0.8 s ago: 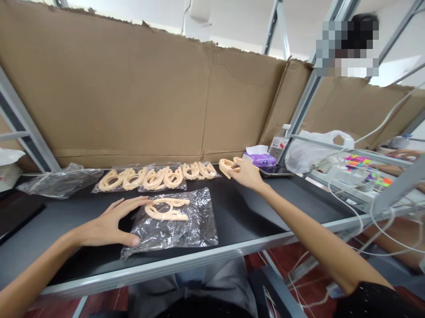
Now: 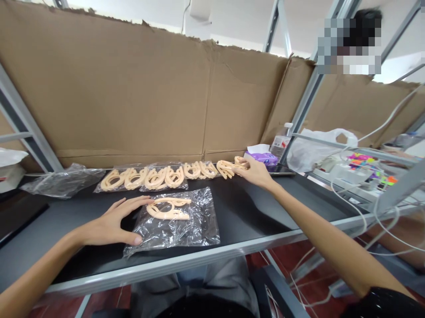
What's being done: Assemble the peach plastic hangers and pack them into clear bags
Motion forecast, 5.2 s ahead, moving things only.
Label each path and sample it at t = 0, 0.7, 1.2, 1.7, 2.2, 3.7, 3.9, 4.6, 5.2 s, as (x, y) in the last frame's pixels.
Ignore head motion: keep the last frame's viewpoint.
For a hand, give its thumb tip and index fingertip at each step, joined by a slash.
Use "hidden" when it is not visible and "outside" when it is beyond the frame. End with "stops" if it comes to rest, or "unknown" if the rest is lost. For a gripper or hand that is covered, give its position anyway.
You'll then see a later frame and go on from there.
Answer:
peach folding hanger: (230, 166) (197, 227) (168, 229) (157, 232) stops
peach folding hanger: hidden (226, 168) (226, 168) (226, 168) (226, 168) (229, 167) (231, 167) (206, 206) (176, 206)
right hand: (234, 169)/(238, 165) (222, 230)/(220, 210) (193, 241)/(189, 217) (198, 213)/(199, 212) (190, 223)/(187, 218) (228, 175)/(234, 166) (232, 174)/(237, 169) (226, 211)/(237, 198) (192, 217)/(195, 202)

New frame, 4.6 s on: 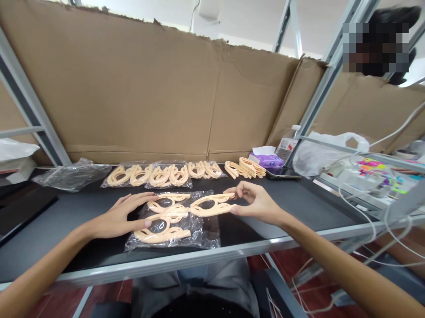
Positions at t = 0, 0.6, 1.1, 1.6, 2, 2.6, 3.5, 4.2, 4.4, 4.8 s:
clear plastic bag: (175, 222) (176, 220) (176, 220) (177, 220) (177, 219) (176, 216) (176, 216) (176, 216) (174, 217) (163, 223)
peach folding hanger: (161, 231) (161, 231) (161, 231) (161, 231) (161, 231) (161, 231) (161, 231) (161, 231) (161, 231) (148, 230)
peach folding hanger: (212, 205) (181, 204) (173, 206) (170, 205) (169, 204) (167, 200) (167, 200) (167, 200) (167, 200) (163, 202)
peach folding hanger: (235, 169) (235, 169) (235, 169) (235, 169) (235, 169) (235, 169) (236, 170) (215, 211) (193, 216) (182, 221)
right hand: (231, 211)/(243, 198) (197, 215)/(199, 201) (197, 212)/(199, 202) (189, 195)/(192, 195) (189, 214)/(188, 206) (225, 177)/(223, 178) (236, 176)/(242, 172) (235, 218)/(239, 201) (213, 225)/(213, 202) (203, 233)/(199, 210)

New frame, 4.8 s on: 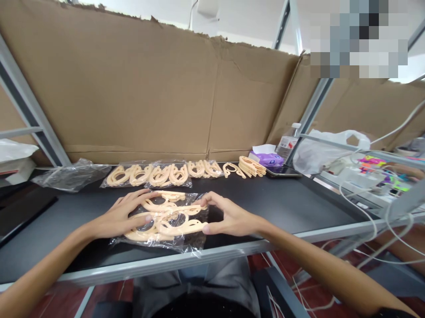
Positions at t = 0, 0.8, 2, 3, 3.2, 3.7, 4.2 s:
clear plastic bag: (163, 223) (160, 226) (154, 228) (162, 225) (161, 226) (161, 224) (167, 222)
peach folding hanger: (181, 221) (155, 223) (149, 221) (153, 217) (153, 217) (153, 217) hidden
peach folding hanger: (234, 170) (234, 170) (234, 170) (234, 170) (236, 175) (242, 187) (229, 206)
left hand: (151, 217)/(158, 194) (149, 213)/(157, 195) (143, 202)/(154, 192) (149, 220)/(157, 196) (148, 219)/(157, 196) (152, 219)/(158, 194) (201, 223)/(180, 228)
right hand: (202, 232)/(199, 209) (173, 250)/(176, 230) (167, 222)/(171, 228) (228, 176)/(226, 171) (231, 182)/(232, 180) (245, 198)/(246, 189) (248, 220)/(250, 202)

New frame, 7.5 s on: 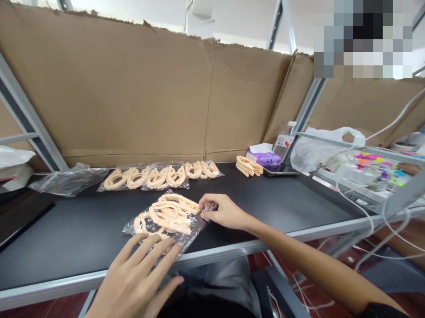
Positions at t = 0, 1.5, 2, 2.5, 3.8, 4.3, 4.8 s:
clear plastic bag: (167, 223) (115, 219) (115, 209) (109, 210) stops
clear plastic bag: (69, 180) (69, 180) (69, 180) (69, 180) hidden (194, 185) (217, 195)
peach folding hanger: (249, 163) (249, 163) (249, 161) (246, 162) (251, 155) (243, 154) (243, 215)
left hand: (176, 266)/(183, 249) (119, 230)/(129, 210) (91, 210)/(98, 194) unknown
right hand: (203, 215)/(199, 212) (142, 195)/(154, 193) (243, 166)/(254, 161) (246, 169)/(255, 164) (250, 160)/(257, 152) (249, 165)/(255, 153) (257, 229)/(258, 207)

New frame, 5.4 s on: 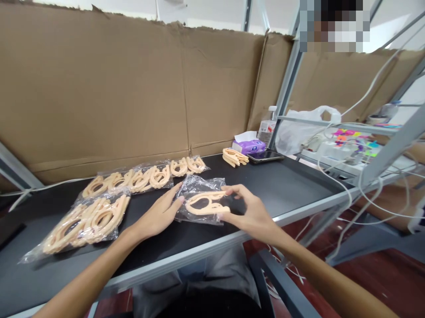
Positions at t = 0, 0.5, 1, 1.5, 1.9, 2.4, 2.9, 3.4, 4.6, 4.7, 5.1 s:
clear plastic bag: (202, 200) (199, 201) (200, 203) (199, 202) (198, 202) (191, 202) stops
peach folding hanger: (207, 204) (198, 205) (198, 205) (198, 205) (198, 205) hidden hidden hidden hidden hidden hidden
peach folding hanger: (235, 155) (235, 155) (234, 156) (250, 201) (238, 208) (192, 197) (194, 197) (194, 197) hidden hidden hidden
peach folding hanger: hidden hidden hidden (232, 157) (232, 157) (232, 157) (232, 156) (239, 165) (192, 196) stops
left hand: (184, 197)/(182, 184) (183, 197)/(181, 185) (194, 211)/(196, 194) (192, 205)/(197, 196) (181, 192)/(183, 185) stops
right hand: (221, 213)/(225, 195) (238, 175)/(239, 168) (235, 161)/(242, 155) (276, 214)/(283, 198) (261, 221)/(270, 207) (210, 197)/(209, 189) (233, 164)/(242, 158) (248, 174)/(248, 164) (232, 165)/(240, 157) (230, 166)/(239, 158) (236, 168)/(241, 159)

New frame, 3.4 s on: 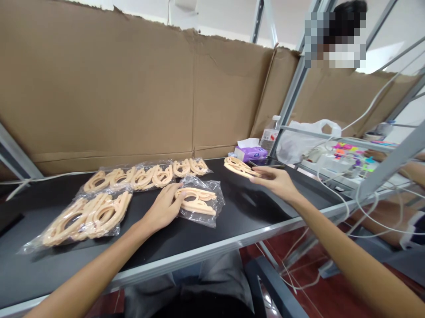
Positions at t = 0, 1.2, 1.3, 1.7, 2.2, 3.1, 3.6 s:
peach folding hanger: (243, 170) (196, 196) (196, 196) (196, 196) (196, 196) hidden hidden
peach folding hanger: hidden (237, 164) (236, 163) (237, 165) (230, 199) (196, 194) (196, 194)
right hand: (251, 179)/(252, 169) (235, 169)/(242, 162) (232, 170)/(242, 163) (239, 172)/(244, 163) (243, 210)/(244, 192) (213, 189)/(210, 182) (233, 170)/(239, 165)

